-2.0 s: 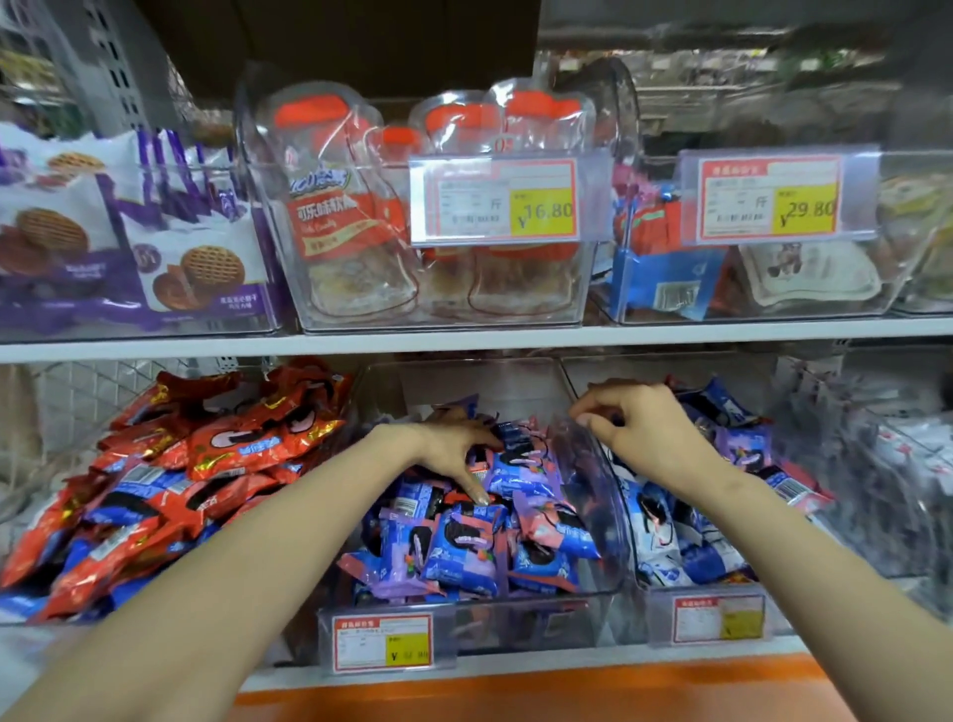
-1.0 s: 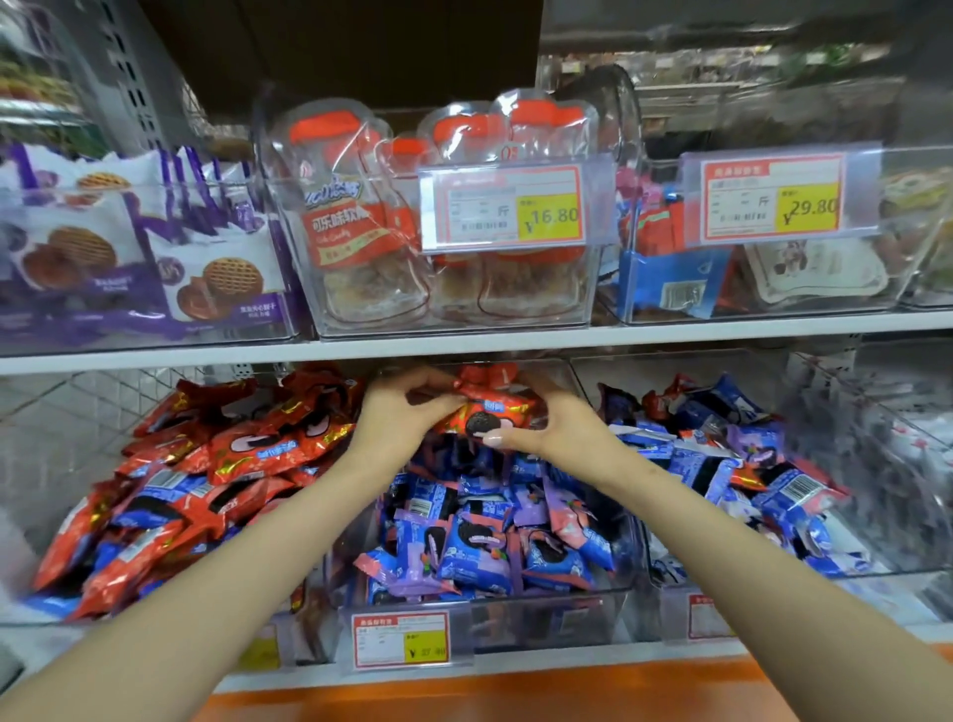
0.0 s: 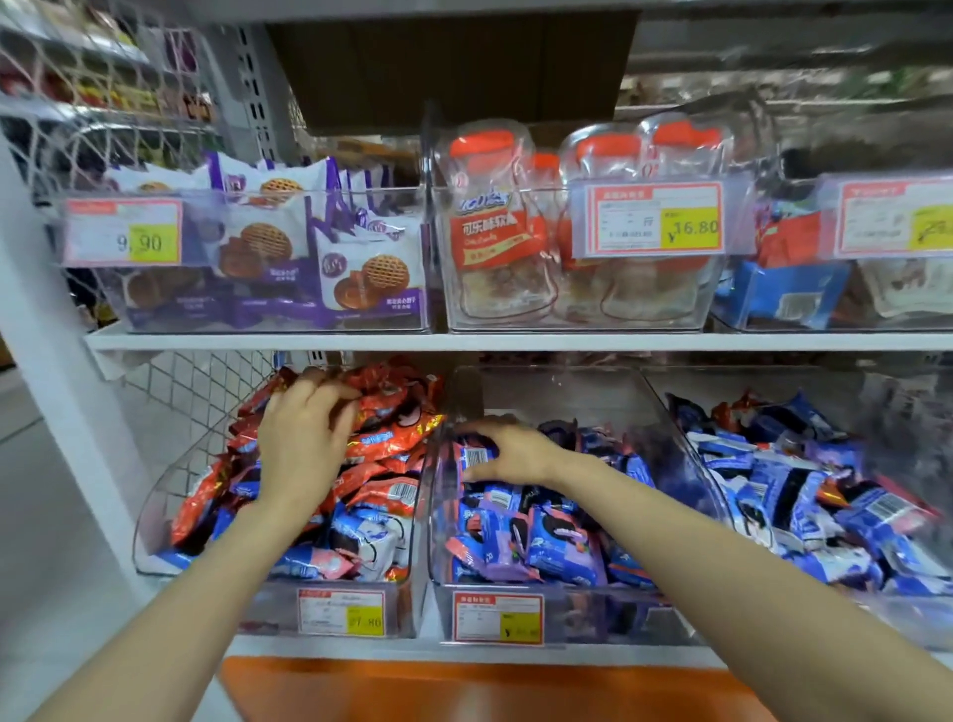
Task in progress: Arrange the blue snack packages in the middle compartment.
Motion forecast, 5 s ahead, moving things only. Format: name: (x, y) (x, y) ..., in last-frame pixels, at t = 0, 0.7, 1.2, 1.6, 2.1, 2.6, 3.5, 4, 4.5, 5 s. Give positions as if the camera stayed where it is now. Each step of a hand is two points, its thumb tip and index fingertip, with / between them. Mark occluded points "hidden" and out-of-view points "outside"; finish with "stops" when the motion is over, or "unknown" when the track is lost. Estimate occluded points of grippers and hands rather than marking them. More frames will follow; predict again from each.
blue and white cookie packet: hidden hidden hidden hidden (522, 400) (633, 405) (619, 407) (622, 410) (629, 410) (634, 413)
left hand: (347, 410)/(347, 399) (373, 418)/(374, 396) (422, 428)/(419, 396) (447, 443)/(447, 417) (466, 441)/(465, 425) (542, 489)/(523, 451) (523, 462)/(511, 422) (515, 447)/(530, 425) (511, 407)/(513, 369) (534, 426)/(513, 418)
right hand: (460, 476)/(457, 431) (528, 453)/(528, 403) (481, 479)/(493, 467) (486, 423)/(486, 410) (534, 394)/(539, 393) (648, 406)/(665, 401) (632, 402)/(652, 394) (637, 406)/(652, 400) (646, 405)/(662, 399) (650, 407)/(665, 401)

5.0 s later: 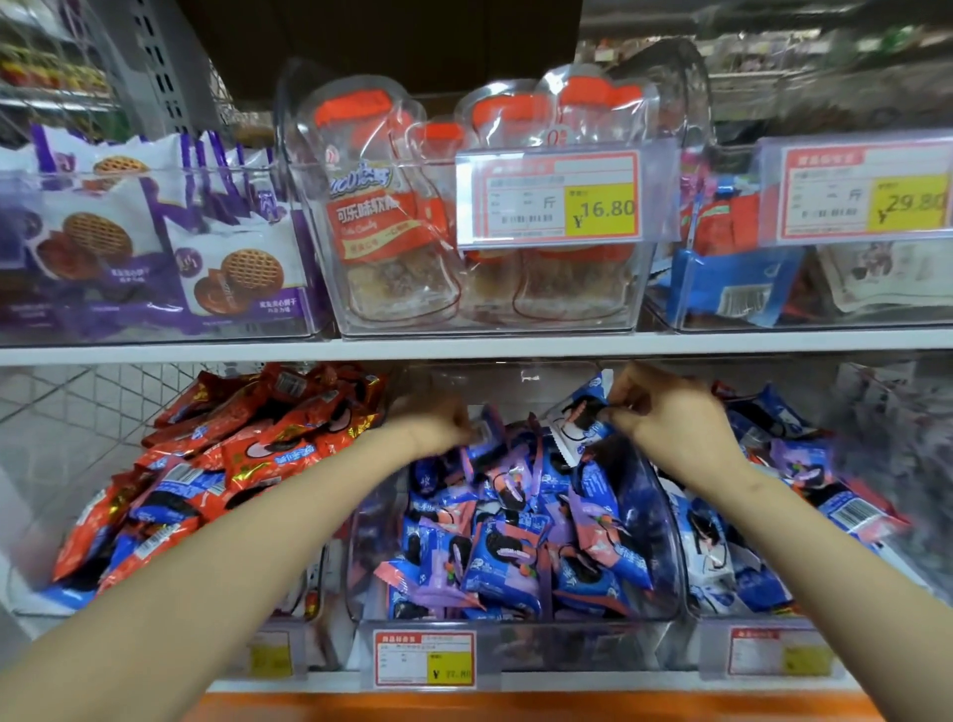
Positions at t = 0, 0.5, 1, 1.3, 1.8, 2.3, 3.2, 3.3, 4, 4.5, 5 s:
blue and white cookie packet: (582, 417) (593, 410) (607, 408) (609, 407) (598, 414) (596, 417) (588, 427) (593, 428) (638, 420) (651, 424) (653, 426)
blue and purple cookie packet: (441, 567) (441, 567) (441, 567) (441, 567) (441, 567) (441, 567) (479, 497) (487, 537) hidden hidden hidden
blue and pink cookie packet: (610, 542) (610, 542) (610, 542) (610, 542) (610, 542) (610, 542) (610, 542) (610, 542) (584, 489) (573, 479) hidden
left hand: (482, 429)/(462, 420) (533, 493)/(526, 419) (507, 465)/(514, 399) (492, 417)/(483, 386) (515, 580)/(528, 507) (480, 484)/(480, 418) (463, 534)/(482, 466) (467, 578)/(488, 497) (562, 514)/(586, 457) (535, 499)/(550, 436) (554, 520)/(571, 486)
right hand: (600, 410)/(615, 404) (608, 401)/(624, 400) (629, 398)/(640, 396) (631, 399)/(640, 397) (616, 403)/(630, 402) (615, 408)/(628, 404) (606, 415)/(622, 414) (611, 415)/(626, 415) (661, 405)/(683, 411) (678, 408)/(698, 409) (675, 413)/(696, 414)

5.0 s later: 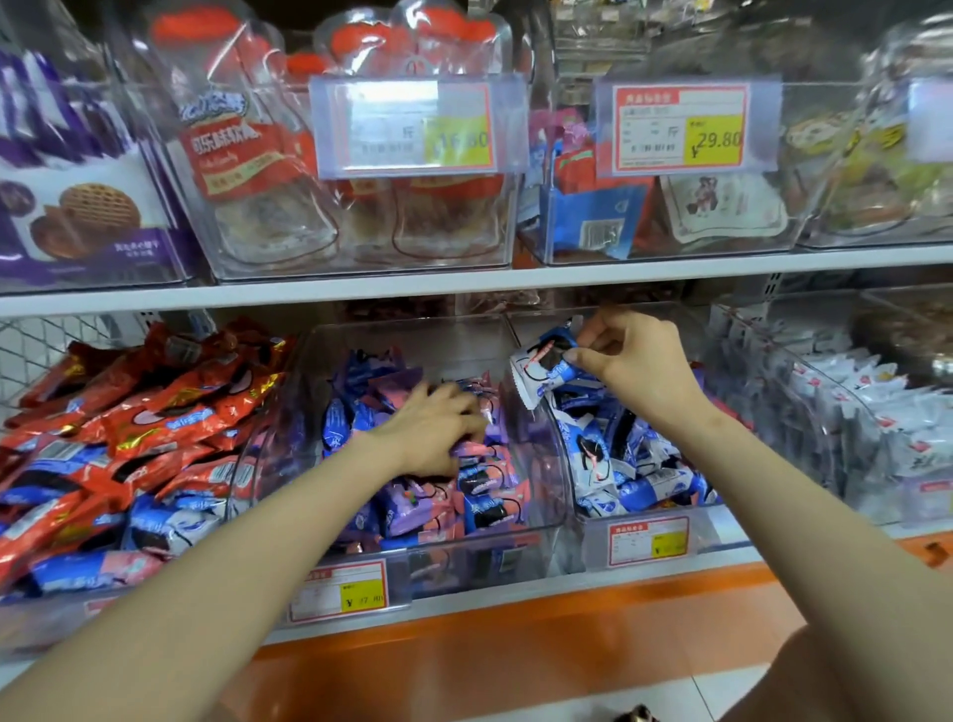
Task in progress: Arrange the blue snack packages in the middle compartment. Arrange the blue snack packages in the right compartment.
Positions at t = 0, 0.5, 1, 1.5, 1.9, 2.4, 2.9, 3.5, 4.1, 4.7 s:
blue and white cookie packet: (545, 363) (550, 358) (610, 366) hidden hidden hidden hidden hidden hidden hidden
blue and pink cookie packet: (717, 422) (717, 422) (717, 422) (717, 422) (717, 422) (712, 432) (708, 441) (656, 366) (649, 385) (563, 359)
blue and purple cookie packet: (677, 389) (677, 389) (677, 389) (677, 389) (677, 389) (677, 389) (677, 389) (688, 373) (682, 355) (531, 313)
left hand: (467, 461)/(482, 429) (473, 449)/(478, 401) (465, 459)/(472, 420) (555, 374)/(559, 350) (601, 399)/(604, 370) (600, 414)/(625, 370) (648, 413)/(661, 372) (659, 388)/(637, 356) (661, 417)/(632, 379) (570, 390)/(550, 342)
right hand: (564, 350)/(580, 349) (570, 341)/(584, 340) (638, 359)/(657, 363) (632, 343)/(645, 354) (724, 384)/(713, 388) (679, 421)/(669, 390) (711, 455)/(691, 409) (706, 362)/(695, 350) (692, 351)/(702, 347) (701, 424)/(690, 394)

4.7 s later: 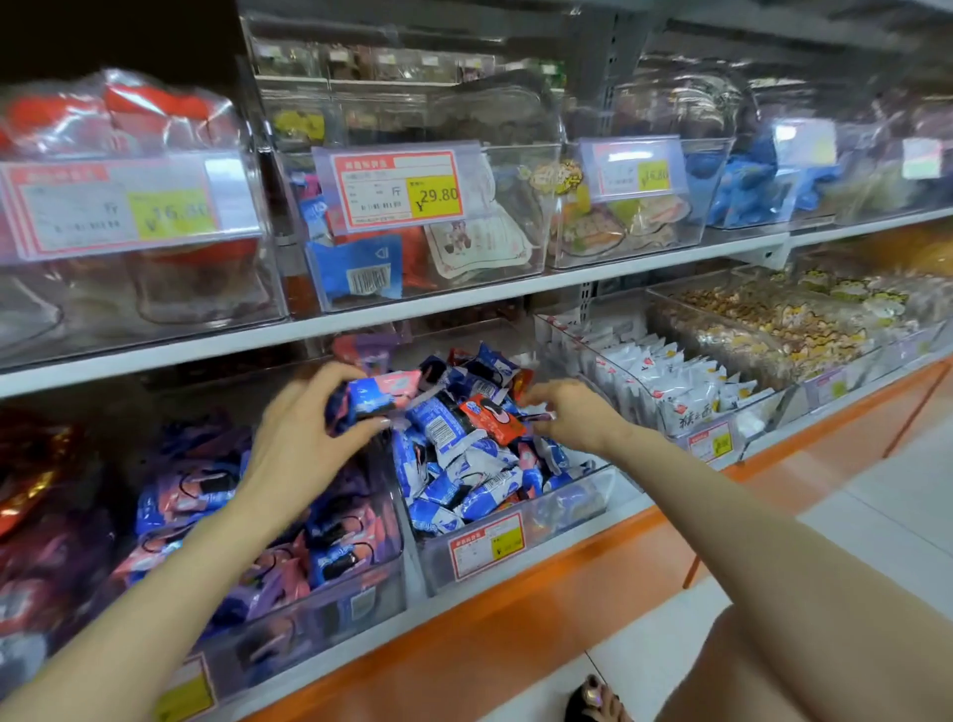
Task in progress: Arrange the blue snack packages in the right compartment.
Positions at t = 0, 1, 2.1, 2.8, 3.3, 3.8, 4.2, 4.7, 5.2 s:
blue cookie packet: hidden (492, 421) (501, 443) (332, 440) (340, 460) (326, 467) stops
blue and purple cookie packet: hidden hidden (485, 377) (306, 430) (290, 449) (274, 470) stops
red cookie packet: (494, 421) (494, 421) (494, 421) (494, 421) (494, 421) (494, 421) (494, 421) (529, 424) (553, 405)
left hand: (392, 422)/(366, 380) (487, 451)/(474, 373) (488, 458)/(487, 423) (324, 457)/(276, 408) (355, 458)/(341, 412) (500, 439)/(505, 401) (504, 448)/(499, 433) (514, 495)/(513, 457) (484, 484)/(466, 468)
right hand: (530, 425)/(520, 400) (488, 427)/(487, 404) (517, 379)/(526, 376) (486, 501)/(451, 447) (505, 439)/(497, 408) (518, 376)/(533, 351) (522, 429)/(503, 407) (508, 431)/(493, 415) (539, 383)/(536, 383)

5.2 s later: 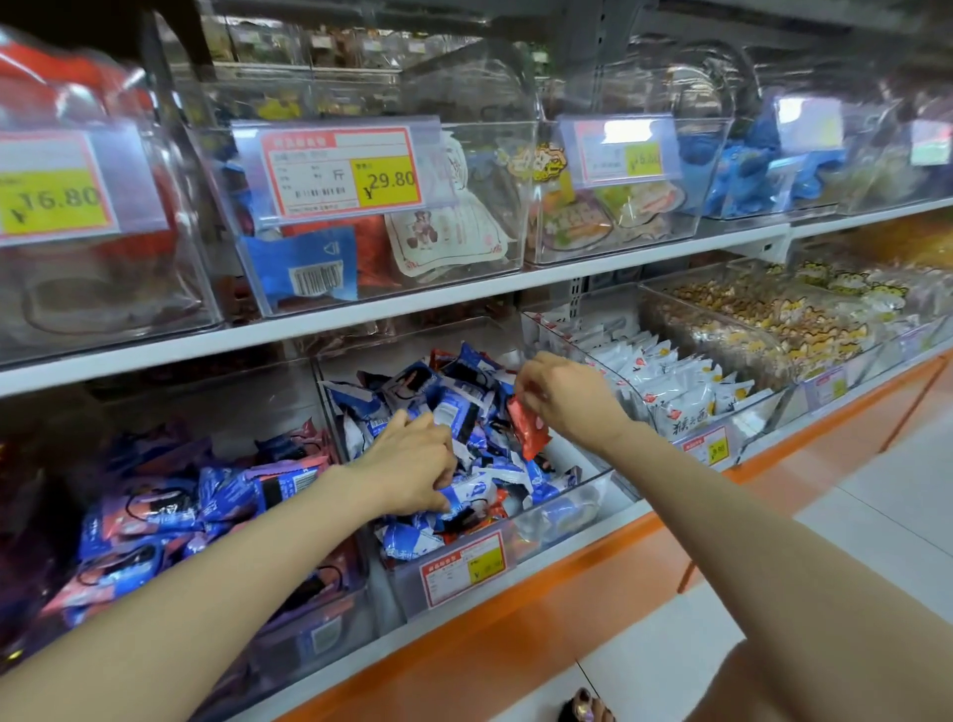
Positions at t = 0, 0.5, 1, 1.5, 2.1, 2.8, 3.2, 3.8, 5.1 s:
red cookie packet: (527, 424) (548, 414) (540, 417) (508, 413) (343, 407) outside outside outside hidden
blue cookie packet: hidden hidden hidden hidden (474, 402) (324, 457) (135, 533) (167, 520) hidden
left hand: (463, 499)/(443, 481) (453, 417)/(446, 401) (457, 450)/(463, 405) (508, 377)/(496, 358) (345, 405)/(338, 400) (108, 531)/(105, 529) outside outside (427, 477)/(421, 438)
right hand: (523, 388)/(519, 388) (553, 371)/(552, 372) (546, 377)/(543, 378) (519, 383)/(519, 382) (467, 422)/(466, 401) (304, 481)/(319, 442) (126, 555)/(123, 498) (182, 506)/(171, 483) (468, 490)/(455, 463)

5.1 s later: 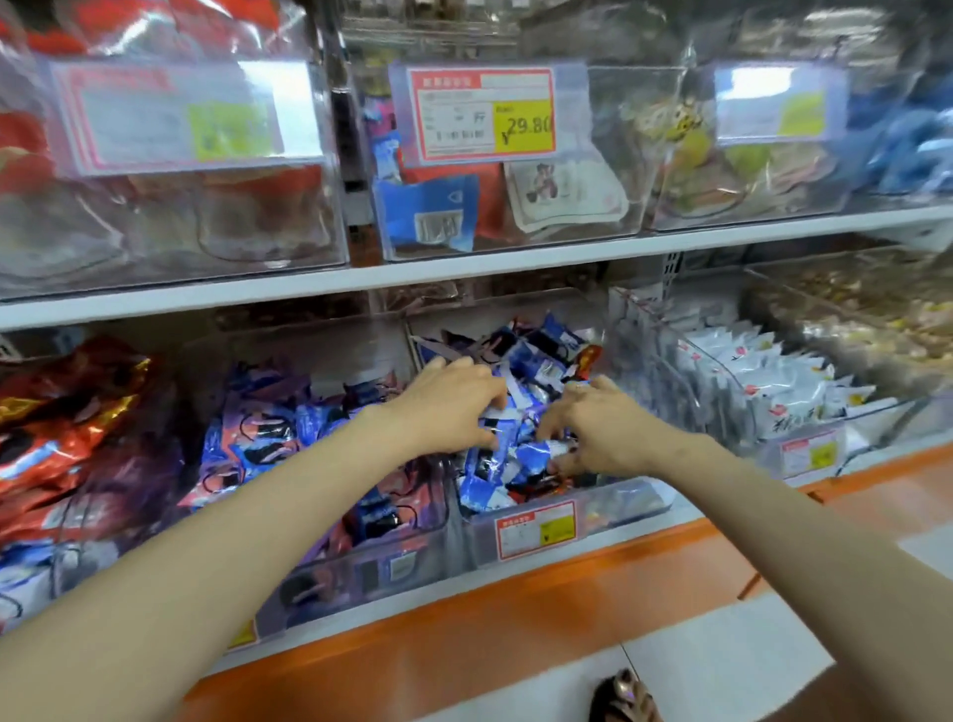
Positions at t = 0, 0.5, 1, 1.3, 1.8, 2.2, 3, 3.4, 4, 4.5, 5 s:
blue and white cookie packet: hidden hidden hidden hidden hidden (459, 387) (473, 383) (565, 368) (559, 382) (559, 382) hidden
red cookie packet: hidden (549, 476) (549, 476) (549, 476) (549, 476) (549, 476) (549, 476) (549, 476) (551, 470) (553, 478) (574, 378)
left hand: (505, 438)/(501, 400) (513, 433)/(497, 401) (511, 402)/(493, 366) (491, 412)/(505, 342) (584, 402)/(585, 354) (606, 452)/(629, 415) (469, 368)/(463, 345) (554, 366)/(554, 350) (567, 488)/(576, 482) (565, 496)/(580, 490) (568, 354)/(582, 344)
right hand: (542, 457)/(531, 429) (596, 384)/(603, 358) (570, 394)/(568, 370) (562, 417)/(557, 404) (647, 333)/(641, 337) (644, 339)/(638, 345) (599, 348)/(593, 355) (603, 346)/(598, 353) (603, 358)/(594, 364) (590, 372)/(586, 376) (574, 391)/(573, 360)

